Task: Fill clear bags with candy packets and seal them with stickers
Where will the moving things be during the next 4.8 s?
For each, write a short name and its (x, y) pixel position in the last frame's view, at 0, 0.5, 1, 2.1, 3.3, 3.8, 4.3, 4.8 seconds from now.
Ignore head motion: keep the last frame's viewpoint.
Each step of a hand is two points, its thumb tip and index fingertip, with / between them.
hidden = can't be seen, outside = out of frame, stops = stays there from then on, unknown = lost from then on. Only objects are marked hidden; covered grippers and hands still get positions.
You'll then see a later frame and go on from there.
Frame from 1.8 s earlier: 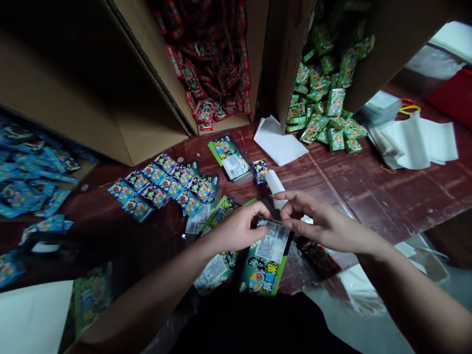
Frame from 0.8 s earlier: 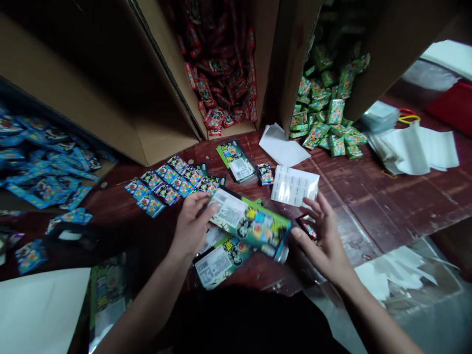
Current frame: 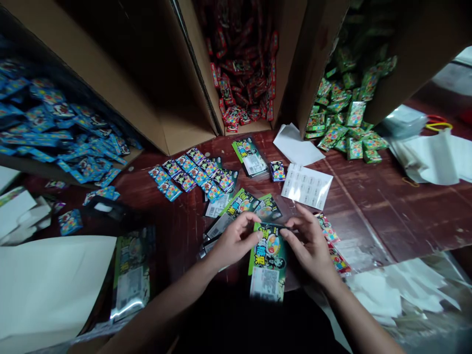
clear bag with green printed card: (268, 262) (268, 261) (268, 264) (121, 280) hidden (126, 272) stops
clear bag with green printed card: (254, 216) (254, 216) (254, 216) (254, 216) (258, 230) (208, 233) (199, 239) (221, 233)
left hand: (263, 234)/(261, 225) (264, 223)/(263, 224) (263, 235)/(262, 228) (105, 233)/(106, 232) (254, 239)/(251, 229) (229, 233)/(230, 232) (217, 232)/(223, 225) (215, 249)/(192, 218)
right hand: (287, 232)/(296, 207) (286, 228)/(300, 197) (294, 231)/(300, 197) (235, 220)/(248, 202) (268, 236)/(271, 228) (237, 221)/(240, 209) (231, 213)/(231, 198) (229, 219)/(232, 206)

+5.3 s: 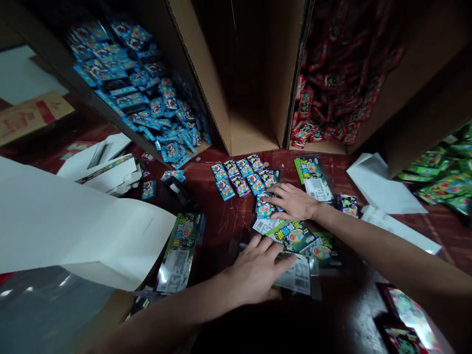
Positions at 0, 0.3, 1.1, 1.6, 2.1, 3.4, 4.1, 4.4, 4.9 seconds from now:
clear bag with green printed card: (284, 270) (263, 265) (253, 259) (267, 249) (275, 252) (285, 249) (293, 220) stops
blue and purple candy packets: (268, 205) (262, 211) (299, 229) (329, 259) (325, 260) (330, 261) hidden hidden hidden
red candy packet: hidden hidden hidden hidden hidden hidden hidden (316, 127) (366, 293)
left hand: (283, 298)/(297, 256) (274, 296)/(274, 247) (263, 277)/(257, 235) (276, 273)/(281, 232) (279, 273)/(290, 237) (284, 267)/(300, 230) (307, 138)/(321, 129) (314, 128)/(323, 119) (341, 291)/(379, 279)
right hand: (271, 217)/(261, 199) (265, 229)/(257, 204) (295, 248)/(292, 216) (328, 281)/(323, 245) (335, 285)/(322, 244) (336, 281)/(324, 241) (435, 193)/outside (439, 192)/outside (452, 209)/(448, 180)

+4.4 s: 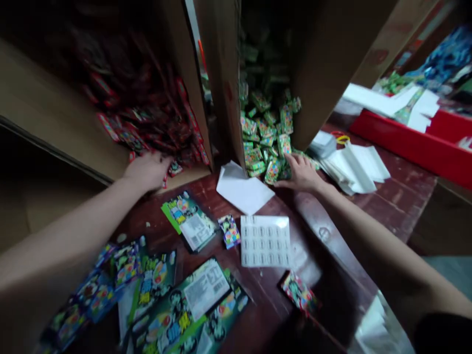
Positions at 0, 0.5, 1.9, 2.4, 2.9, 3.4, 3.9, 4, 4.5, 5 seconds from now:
clear bag with green printed card: (183, 307) (183, 307) (183, 307) (183, 307) (183, 307) outside outside outside outside outside
red candy packet: (166, 169) (273, 351) outside outside outside outside outside outside hidden hidden
green candy box: hidden (276, 173) (320, 320) outside outside outside outside outside outside hidden
left hand: (163, 172)/(169, 158) outside/(273, 320) outside outside outside/(228, 345) outside/(200, 351) outside outside outside outside/(216, 339)
right hand: (274, 183)/(283, 154) (285, 191)/(272, 173) (341, 331)/(326, 290) outside outside outside/(261, 322) outside/(242, 346) outside outside outside/(238, 342)

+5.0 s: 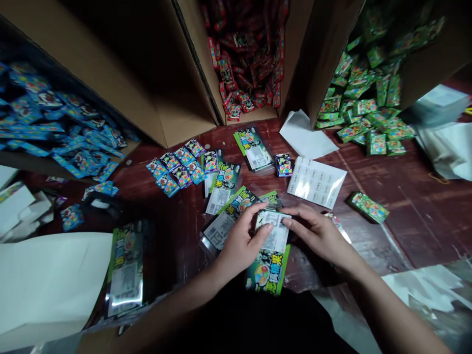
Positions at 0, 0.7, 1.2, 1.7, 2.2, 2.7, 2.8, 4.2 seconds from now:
sticker sheet: (316, 183) (316, 183) (316, 183) (316, 183) (313, 182) (310, 186) (308, 175) (283, 175)
clear bag with green printed card: (268, 251) (268, 246) (265, 247) (270, 249) (286, 240) (287, 232) (286, 233) (282, 233)
left hand: (270, 226)/(266, 204) (261, 216)/(263, 206) (261, 216)/(265, 210) (269, 213)/(268, 212) (293, 210)/(294, 209) (299, 209)/(297, 206) (299, 209)/(297, 206) (288, 209)/(295, 200)
right hand: (287, 223)/(279, 212) (291, 220)/(301, 215) (287, 222)/(284, 210) (289, 217)/(286, 217) (313, 154)/(307, 146) (305, 168)/(303, 170) (303, 180)/(300, 179) (312, 198)/(306, 180)

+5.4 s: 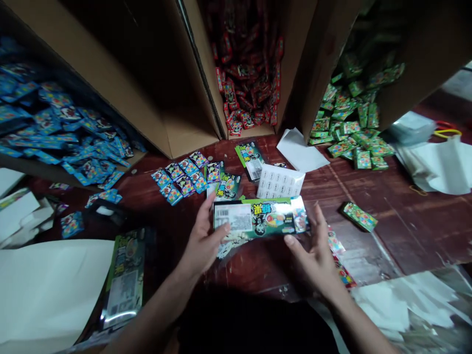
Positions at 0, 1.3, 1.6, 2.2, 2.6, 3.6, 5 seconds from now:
clear bag with green printed card: (260, 217) (267, 271) (265, 272) (258, 279) (229, 286) (117, 267) (117, 267)
clear bag with green printed card: (236, 212) (236, 212) (236, 212) (236, 212) (236, 212) (237, 257) (227, 261)
left hand: (228, 225)/(212, 197) (261, 233)/(263, 232) (263, 232)/(261, 232) (260, 245)/(259, 242) (238, 253)/(242, 243) (236, 244)/(234, 226) (235, 251)/(240, 246)
right hand: (292, 235)/(319, 206) (285, 242)/(300, 208) (281, 232)/(295, 200) (274, 251)/(275, 245) (253, 248)/(248, 240) (243, 240)/(242, 216) (232, 235)/(233, 235)

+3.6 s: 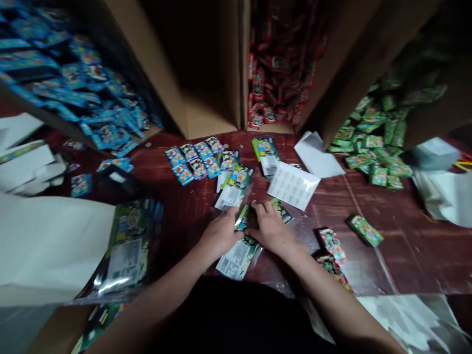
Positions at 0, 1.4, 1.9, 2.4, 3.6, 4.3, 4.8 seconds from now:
clear bag with green printed card: (240, 246) (240, 245) (238, 247) (252, 228) (217, 229) stops
purple candy packet: hidden hidden hidden hidden hidden (288, 225) (319, 228)
left hand: (242, 232)/(242, 215) (249, 238)/(251, 234) (247, 254)/(242, 242) (253, 218)/(244, 213) (121, 131)/(109, 129) unknown
right hand: (249, 230)/(252, 207) (250, 221)/(248, 221) (265, 251)/(257, 236) (260, 218)/(257, 219) unknown

